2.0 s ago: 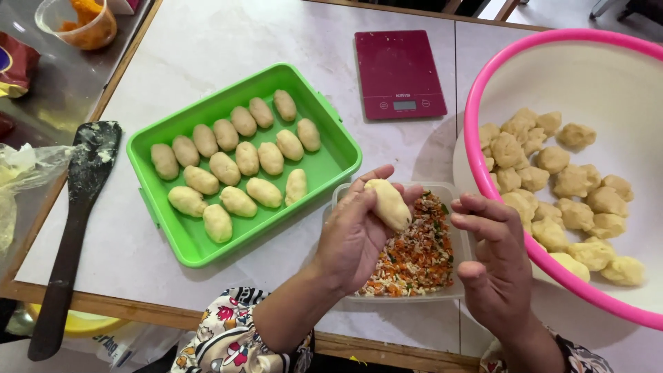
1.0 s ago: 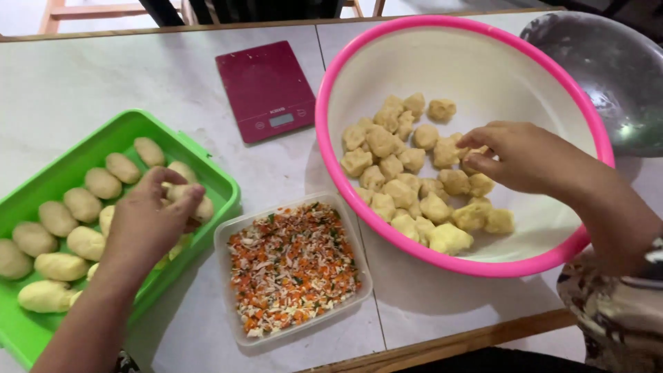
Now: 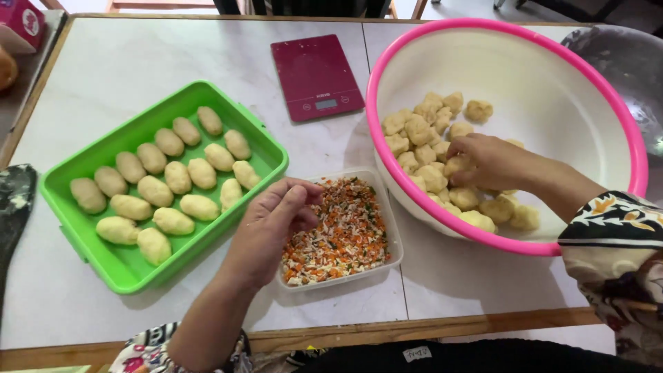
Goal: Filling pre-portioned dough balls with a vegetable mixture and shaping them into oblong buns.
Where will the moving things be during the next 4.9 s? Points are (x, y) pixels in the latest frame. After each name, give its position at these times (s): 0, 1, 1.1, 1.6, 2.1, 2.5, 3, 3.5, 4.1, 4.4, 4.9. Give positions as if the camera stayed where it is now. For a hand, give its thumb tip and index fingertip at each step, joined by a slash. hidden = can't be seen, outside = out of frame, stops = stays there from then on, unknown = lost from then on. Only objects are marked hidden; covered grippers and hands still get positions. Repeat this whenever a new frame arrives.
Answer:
pale yellow dough portion: (459, 167) (293, 257) (300, 253) (296, 254) (301, 260) (315, 245) (263, 210) (266, 214) (268, 220) (283, 220) (297, 222)
pinch of chopped vegetable filling: hidden hidden hidden hidden hidden hidden hidden hidden hidden (332, 228) (315, 209)
left hand: (300, 189)/(320, 191) (277, 215)/(330, 184) (278, 214)/(331, 184) (259, 224)/(320, 182) (225, 243)/(310, 182) (281, 214)/(319, 208) (263, 224)/(257, 186) (273, 228)/(266, 195) (270, 230)/(262, 197) (277, 224)/(280, 198) (287, 225)/(297, 195)
right hand: (453, 182)/(449, 157) (305, 372)/(293, 249) outside/(303, 259) outside/(301, 252) (343, 282)/(328, 234) (339, 241)/(331, 229) (347, 261)/(341, 245) (341, 257)/(323, 261) (336, 250)/(333, 251) (338, 234)/(332, 230) (316, 222)/(307, 207)

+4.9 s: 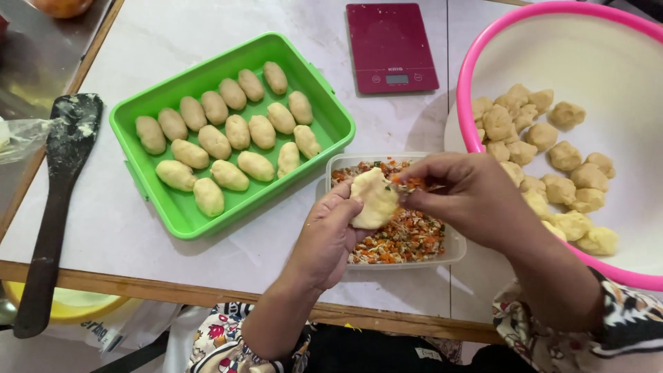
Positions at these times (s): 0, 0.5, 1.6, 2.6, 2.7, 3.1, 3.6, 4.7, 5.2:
pale yellow dough portion: (374, 199) (379, 199) (385, 202) (377, 198) (375, 197) (387, 193) (391, 201) (395, 194) (403, 201)
pinch of chopped vegetable filling: (402, 190) (383, 184) (385, 201) (386, 200) hidden hidden hidden (395, 184) hidden
left hand: (364, 201)/(375, 171) (382, 199)/(390, 177) (390, 233)/(386, 174) (377, 189)/(387, 176) (377, 193)/(387, 179) (378, 188)/(388, 168) (409, 206)/(415, 176) (398, 189)/(409, 171) (400, 219)/(395, 158)
right hand: (401, 203)/(393, 185) (400, 208)/(372, 194) (413, 196)/(395, 196) (384, 218)/(387, 178) (386, 204)/(387, 187) (404, 215)/(402, 184) (405, 208)/(408, 181) (408, 203)/(408, 192) (417, 207)/(406, 177)

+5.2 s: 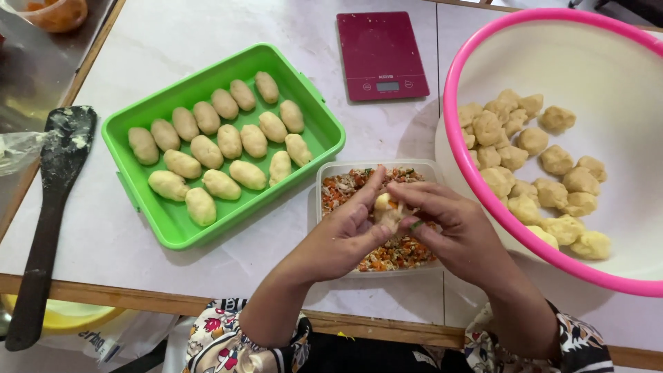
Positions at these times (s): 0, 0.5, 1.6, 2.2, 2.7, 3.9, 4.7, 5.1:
left hand: (387, 229)/(382, 168) (379, 213)/(399, 185) (382, 212)/(393, 187) (384, 216)/(390, 182) (384, 223)/(400, 196) (367, 249)/(400, 190) (375, 191)/(399, 183) (396, 199)/(402, 201)
right hand: (403, 217)/(392, 187) (395, 212)/(395, 204) (403, 216)/(395, 204) (398, 210)/(392, 194) (390, 234)/(388, 185) (539, 217)/(541, 229) (381, 237)/(396, 208) (430, 199)/(425, 155)

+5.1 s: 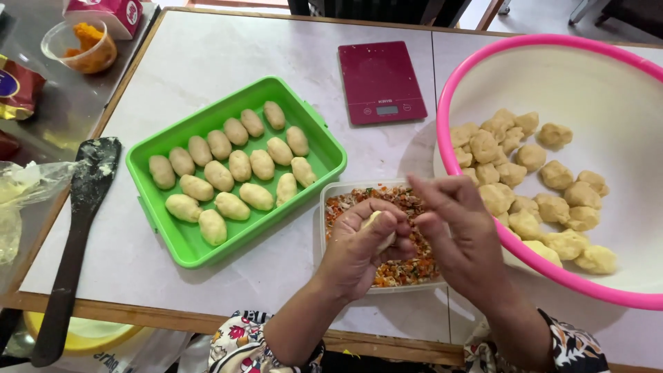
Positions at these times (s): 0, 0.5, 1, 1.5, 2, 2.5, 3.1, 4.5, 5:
pale yellow dough portion: (379, 230) (399, 209) (397, 212) (399, 223) (402, 230) (410, 213) (393, 211) (375, 223) (375, 235)
left hand: (390, 216)/(397, 218) (386, 184)/(413, 185) (414, 222)/(420, 199) (393, 217)/(423, 186) (414, 225)/(433, 193) (409, 214)/(426, 194) (396, 204)/(406, 181) (388, 202)/(398, 203) (366, 187)/(397, 216)
right hand: (421, 215)/(415, 175) (417, 227)/(426, 203) (412, 229)/(419, 201) (411, 232)/(415, 212) (408, 235)/(425, 216) (419, 222)/(428, 203) (416, 223)/(402, 203) (437, 240)/(439, 228) (408, 242)/(405, 223)

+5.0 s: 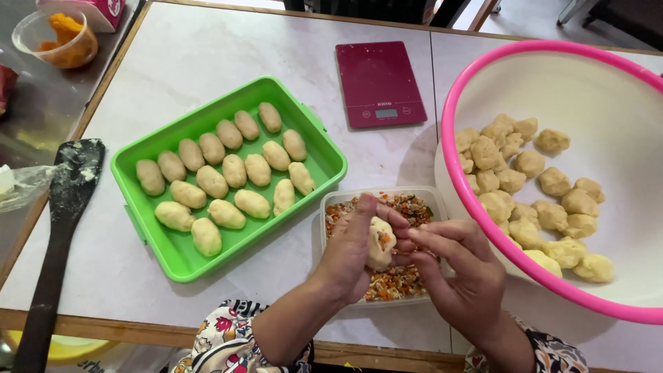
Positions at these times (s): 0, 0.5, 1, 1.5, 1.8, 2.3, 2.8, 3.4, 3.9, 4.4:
pale yellow dough portion: (379, 242) (382, 240) (400, 247) (401, 253) (384, 246) (398, 231) (366, 224) (415, 242) (416, 219) (379, 232)
left hand: (370, 193)/(401, 223) (386, 199)/(400, 222) (421, 243)/(440, 228) (399, 217)/(425, 225) (392, 212)/(395, 223) (380, 208)/(408, 190) (389, 207)/(388, 206) (388, 290)/(372, 185) (324, 207)/(338, 167) (377, 201)/(390, 191)
right hand: (415, 252)/(413, 232) (381, 254)/(380, 244) (412, 243)/(408, 229) (408, 257)/(405, 225) (442, 253)/(448, 209) (392, 261)/(415, 228) (439, 257)/(449, 221) (428, 220)/(402, 205) (437, 209)/(409, 181) (535, 289)/(491, 191)

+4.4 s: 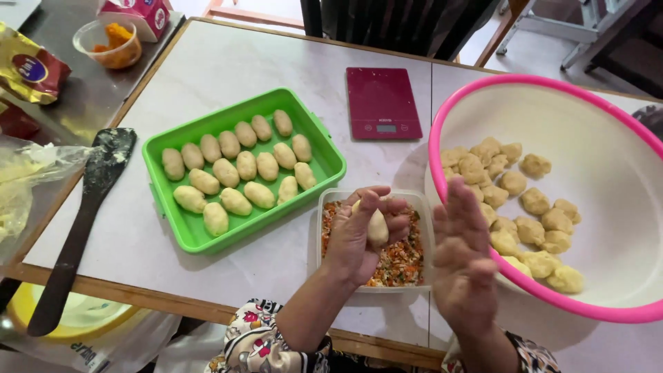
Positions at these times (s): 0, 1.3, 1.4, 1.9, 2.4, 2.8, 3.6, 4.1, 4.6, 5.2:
pale yellow dough portion: (372, 223) (338, 265) (336, 264) (330, 272) (369, 241) (353, 211) (351, 190) (345, 221) (357, 198) (365, 204)
left hand: (371, 193)/(385, 191) (333, 244)/(349, 234) (335, 250)/(353, 237) (326, 234)/(345, 247) (365, 212)/(382, 216) (384, 197)/(378, 196) (370, 182)/(365, 184) (368, 203)/(364, 193) (358, 178)/(378, 167) (359, 193)/(372, 178)
right hand: (489, 263)/(465, 190) (344, 285)/(348, 258) (346, 282)/(340, 272) (339, 284)/(342, 271) (372, 250)/(394, 219) (389, 225)/(387, 206) (443, 293)/(446, 278) (473, 290)/(464, 280) (479, 280)/(457, 266) (468, 271)/(447, 265)

